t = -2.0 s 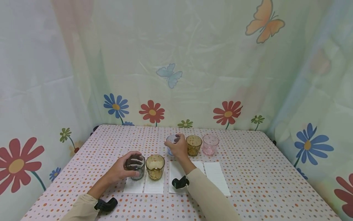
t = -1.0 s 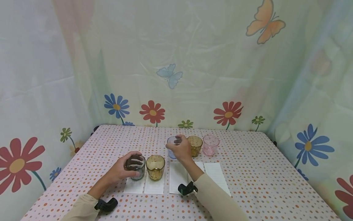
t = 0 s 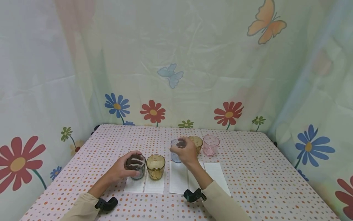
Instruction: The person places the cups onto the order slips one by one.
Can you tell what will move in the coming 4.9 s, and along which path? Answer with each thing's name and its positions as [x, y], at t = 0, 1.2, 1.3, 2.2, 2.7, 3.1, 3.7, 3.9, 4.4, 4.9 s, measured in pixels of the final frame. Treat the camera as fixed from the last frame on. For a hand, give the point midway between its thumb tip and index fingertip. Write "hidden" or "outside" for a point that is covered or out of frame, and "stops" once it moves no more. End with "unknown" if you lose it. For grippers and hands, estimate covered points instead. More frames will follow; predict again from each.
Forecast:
blue glass cup: [178, 151] [180, 161] [180, 162] [178, 167] stops
right hand: [182, 144] [183, 155] [183, 157] [181, 161] [181, 164] [181, 164] [180, 163] [181, 160] [188, 149] [196, 141]

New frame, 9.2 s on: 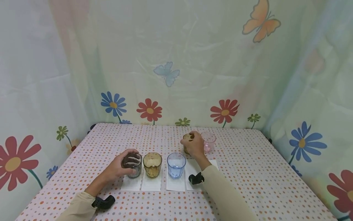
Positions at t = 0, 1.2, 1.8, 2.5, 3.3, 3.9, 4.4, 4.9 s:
amber glass cup: [190, 144] [189, 141] [190, 143] [193, 150] [194, 160] [194, 165] stops
right hand: [193, 137] [192, 135] [192, 137] [195, 144] [197, 155] [196, 160] [196, 162] [195, 163]

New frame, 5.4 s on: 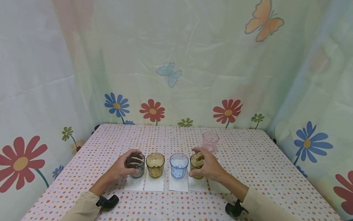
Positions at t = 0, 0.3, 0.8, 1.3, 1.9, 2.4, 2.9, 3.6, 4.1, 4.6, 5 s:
right hand: [197, 161] [198, 157] [202, 147] [207, 138] [210, 130] [209, 130] [213, 127] [210, 134] stops

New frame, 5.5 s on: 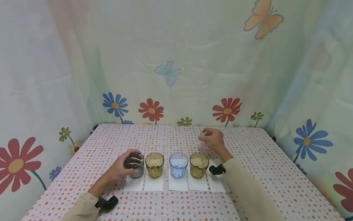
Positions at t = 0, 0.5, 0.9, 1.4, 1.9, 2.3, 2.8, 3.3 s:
pink glass cup: [207, 141] [208, 142] [210, 145] [213, 150] [216, 156] [217, 160] [218, 164] [218, 165]
right hand: [208, 135] [209, 137] [210, 140] [214, 144] [216, 151] [217, 155] [217, 159] [217, 161]

